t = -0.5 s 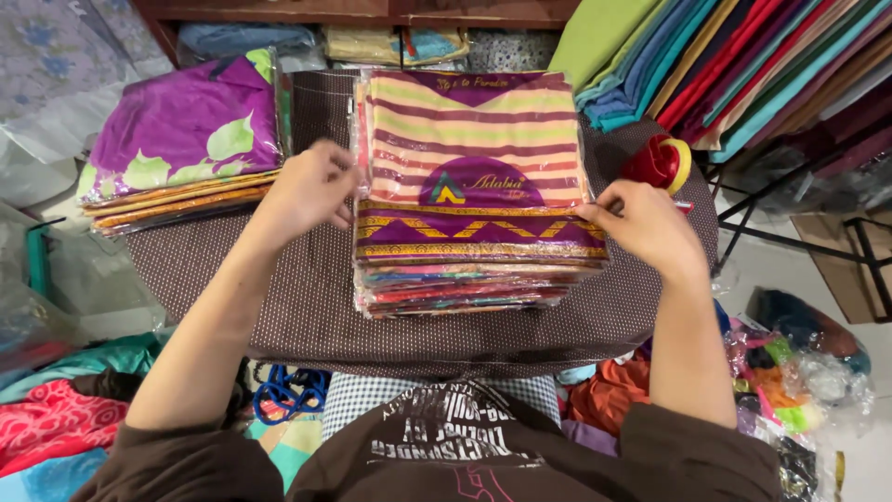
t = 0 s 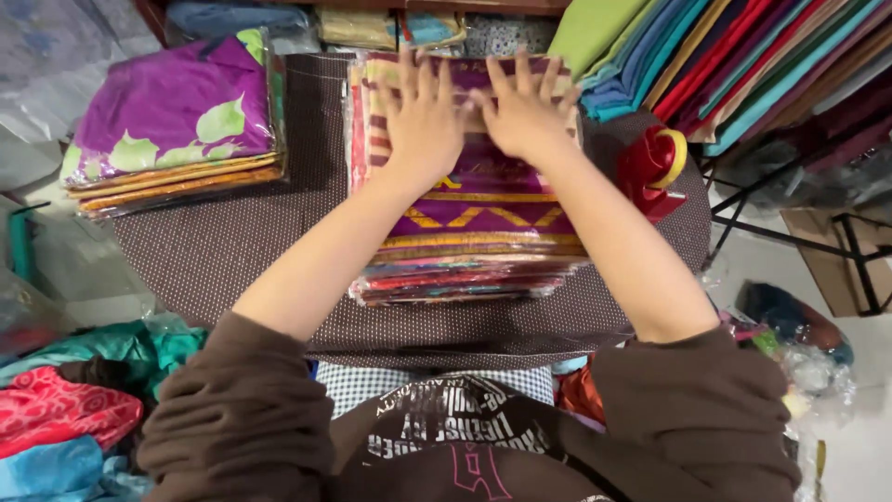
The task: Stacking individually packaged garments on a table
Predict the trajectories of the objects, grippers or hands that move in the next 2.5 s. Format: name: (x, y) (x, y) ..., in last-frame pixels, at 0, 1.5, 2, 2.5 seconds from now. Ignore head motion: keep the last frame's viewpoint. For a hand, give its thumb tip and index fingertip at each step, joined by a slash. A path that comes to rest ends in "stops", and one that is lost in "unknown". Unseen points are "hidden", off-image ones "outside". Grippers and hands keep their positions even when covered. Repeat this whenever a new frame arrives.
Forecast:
packaged purple garment with green leaf print: (174, 109) (174, 109) (174, 109) (165, 43)
left hand: (469, 98)/(447, 56) (457, 133)/(432, 88) (285, 124)/(245, 92) outside/(159, 2)
right hand: (474, 93)/(490, 52) (461, 120)/(474, 80) (522, 62)/(539, 20) (509, 43)/(500, 21)

